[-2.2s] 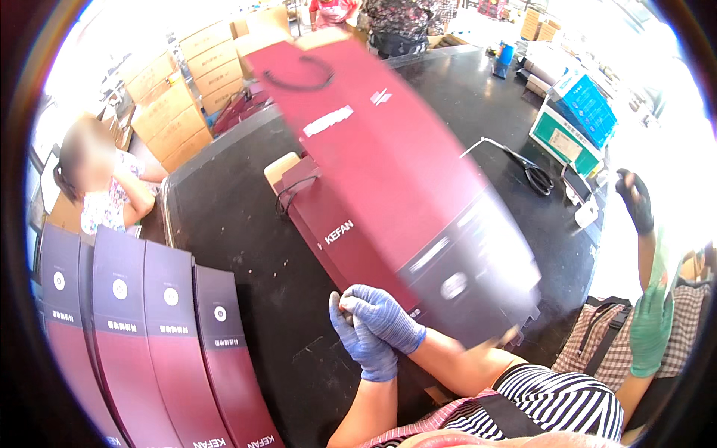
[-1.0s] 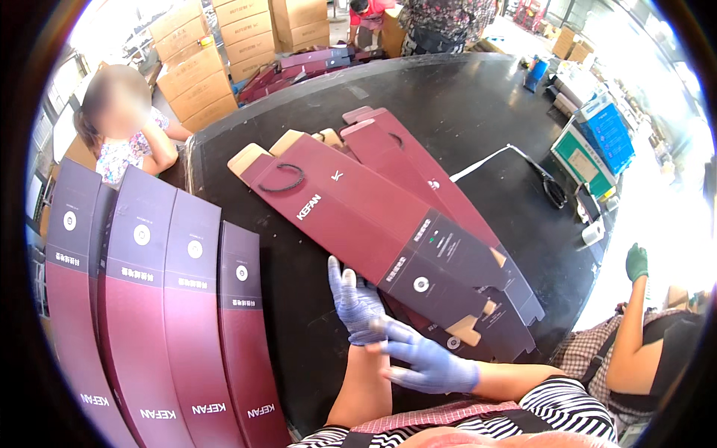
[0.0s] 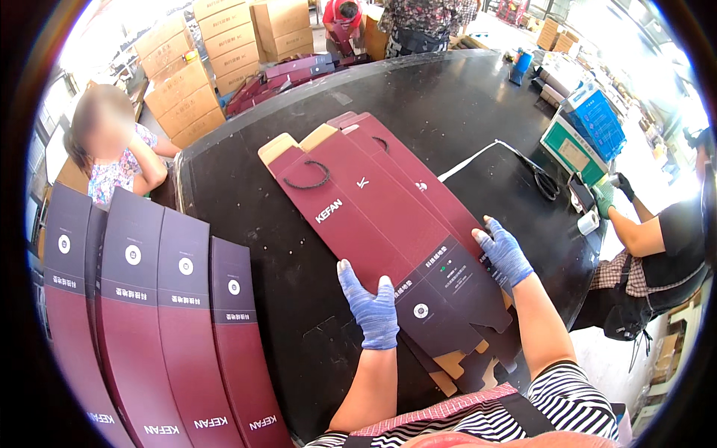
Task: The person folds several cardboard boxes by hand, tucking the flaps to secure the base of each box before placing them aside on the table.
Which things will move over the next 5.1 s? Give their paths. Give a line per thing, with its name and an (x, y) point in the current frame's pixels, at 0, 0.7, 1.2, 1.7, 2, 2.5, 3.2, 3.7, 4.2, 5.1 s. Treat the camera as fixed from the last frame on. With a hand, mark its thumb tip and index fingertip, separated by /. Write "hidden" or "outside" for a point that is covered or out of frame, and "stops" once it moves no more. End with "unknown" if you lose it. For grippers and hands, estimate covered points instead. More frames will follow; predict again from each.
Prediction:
maroon and navy KEFAN cardboard box: (381, 230) (393, 224) (391, 222) (396, 220) (398, 222) (407, 228) (461, 175) (447, 184) (422, 230) (427, 220)
maroon and navy KEFAN cardboard box: (437, 204) (427, 197) (405, 211) (412, 201) (411, 216) (555, 200) (493, 139) (464, 158) (400, 253) hidden
maroon and navy KEFAN cardboard box: (426, 361) (347, 243) (340, 242) (341, 234) (343, 239) hidden hidden hidden (389, 251) (442, 268)
left hand: (381, 280)/(342, 261) (397, 279)/(356, 260) (404, 276)/(363, 258) (403, 275)/(363, 257) (406, 276)/(366, 258) (384, 261)/(358, 241) (399, 274)/(374, 254) (407, 277)/(385, 256) (418, 282)/(396, 255) (431, 300)/(400, 275)
right hand: (472, 233)/(487, 218) (463, 244)/(481, 225) (468, 239)/(479, 227) (461, 234)/(473, 228) (456, 241)/(468, 243) (456, 249)/(448, 246) (528, 196)/(520, 161) (510, 223)/(508, 186) (489, 255)/(491, 235) (524, 284)/(523, 275)

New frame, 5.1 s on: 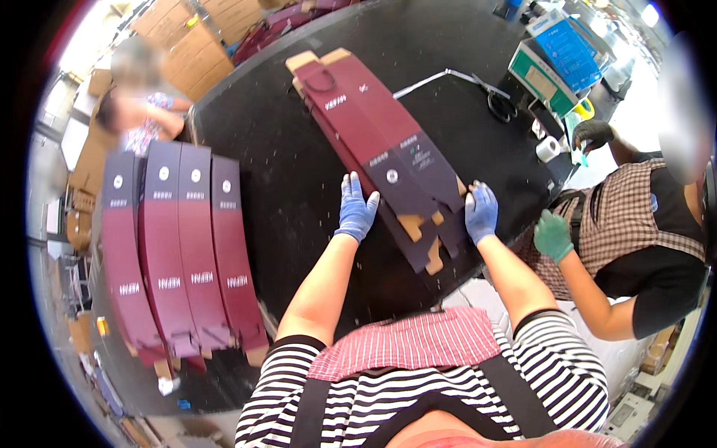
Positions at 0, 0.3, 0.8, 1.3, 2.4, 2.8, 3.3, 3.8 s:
maroon and navy KEFAN cardboard box: (373, 132) (374, 140) (368, 115) (333, 150) (264, 259) (269, 288) (269, 272) (242, 309)
maroon and navy KEFAN cardboard box: (356, 157) outside stops
black handle cord: (390, 242) (390, 242) (355, 322) (278, 354) hidden hidden hidden hidden
left hand: (375, 196)/(350, 175) (364, 336)/(357, 313) (356, 341)/(357, 335) (271, 355)/(262, 345) (240, 417)/(227, 398) (299, 425)/(235, 370) (302, 404)/(274, 378) outside/(78, 318)
right hand: (469, 195)/(470, 187) (457, 177)/(464, 173) (434, 167)/(447, 156) (424, 163)/(414, 158) (321, 334)/(319, 154) (305, 434)/(225, 230) (180, 390)/(171, 166) (140, 373)/(91, 273)

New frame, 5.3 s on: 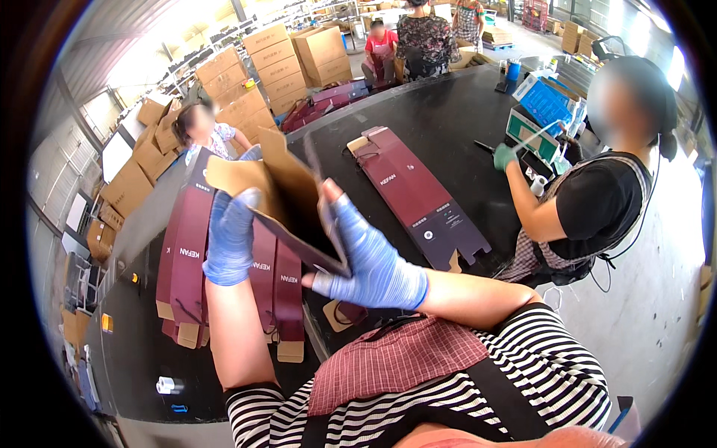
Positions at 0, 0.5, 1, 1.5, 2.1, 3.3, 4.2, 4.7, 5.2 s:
maroon and navy KEFAN cardboard box: (303, 230) (330, 262) (336, 261) (333, 262) (333, 264) (327, 247) (333, 262) (339, 287) (328, 270)
left hand: (248, 187)/(255, 152) (300, 306)/(273, 216) (348, 307)/(277, 216) (344, 324)/(277, 220) (328, 295)/(263, 226) (333, 286)/(284, 219) (339, 279)/(293, 207) (340, 318)/(287, 239) (328, 299)/(274, 218)
right hand: (311, 281)/(334, 179) (348, 300)/(347, 173) (377, 296)/(377, 184) (373, 301)/(354, 250) (374, 304)/(337, 225) (365, 274)/(320, 235) (377, 300)/(346, 266) (378, 328)/(344, 276) (371, 311)/(336, 262)

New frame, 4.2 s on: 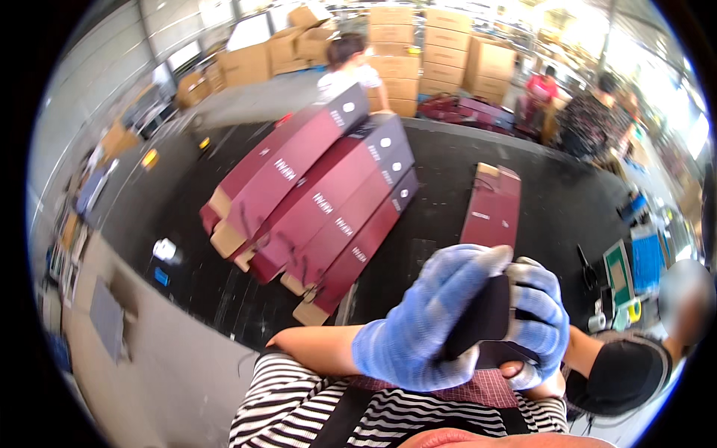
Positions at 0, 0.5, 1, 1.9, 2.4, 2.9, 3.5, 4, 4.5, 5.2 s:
maroon and navy KEFAN cardboard box: (487, 325) (481, 353) (478, 328) (488, 332) (505, 330) (499, 331) (497, 330) (502, 326) (501, 321) (502, 329)
left hand: (482, 343)/(497, 254) (461, 379)/(474, 284) (464, 357)/(459, 243) (460, 375)/(461, 243) (476, 352)/(490, 257) (462, 360)/(491, 322) (455, 366)/(482, 327) (462, 375)/(484, 319) (464, 367)/(481, 329) (455, 385)/(496, 331)
right hand: (495, 376)/(487, 328) (477, 399)/(490, 345) (481, 382)/(483, 322) (492, 400)/(506, 316) (487, 387)/(517, 280) (481, 386)/(517, 291) (475, 386)/(523, 308) (475, 385)/(532, 301) (474, 380)/(520, 296) (487, 382)/(515, 304)

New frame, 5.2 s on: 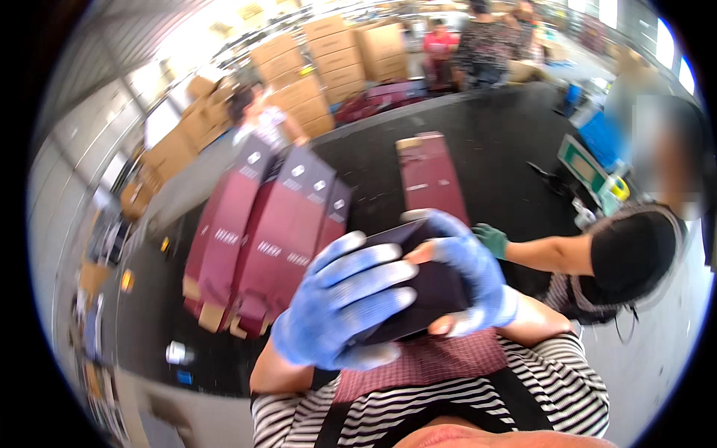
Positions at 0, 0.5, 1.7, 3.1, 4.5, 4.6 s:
maroon and navy KEFAN cardboard box: (414, 286) (514, 278) (352, 318) (453, 228) (357, 222) (358, 220)
left hand: (398, 352)/(409, 289) (390, 340)/(394, 275) (439, 317)/(400, 238) (407, 312)/(381, 254) (367, 263)/(366, 243) (368, 259)/(366, 239)
right hand: (430, 340)/(414, 258) (424, 328)/(407, 254) (450, 330)/(452, 205) (458, 226)/(469, 130) (470, 273)/(477, 266) (470, 273)/(477, 265)

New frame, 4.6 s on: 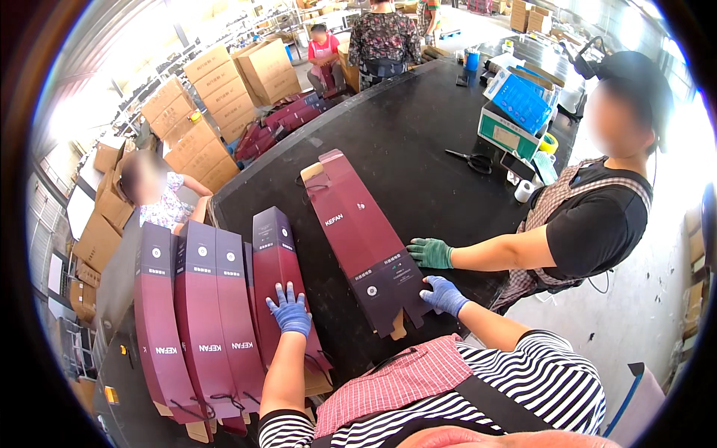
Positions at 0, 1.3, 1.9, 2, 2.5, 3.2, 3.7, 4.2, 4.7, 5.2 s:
maroon and navy KEFAN cardboard box: (358, 237) (362, 236) (349, 241) (349, 246) (255, 329) (311, 363) (280, 349) (310, 364) (313, 385) (349, 363)
left hand: (311, 314)/(301, 294) (375, 294)/(357, 286) (333, 303)/(332, 282) (328, 299)/(326, 286) (202, 388)/(179, 363) (289, 427)/(262, 405) (281, 422)/(256, 406) (306, 428)/(278, 413) (308, 421)/(269, 366) outside/(210, 357)
right hand: (421, 292)/(425, 279) (393, 240)/(401, 235) (384, 232)/(379, 236) (383, 226)/(381, 232) outside unknown

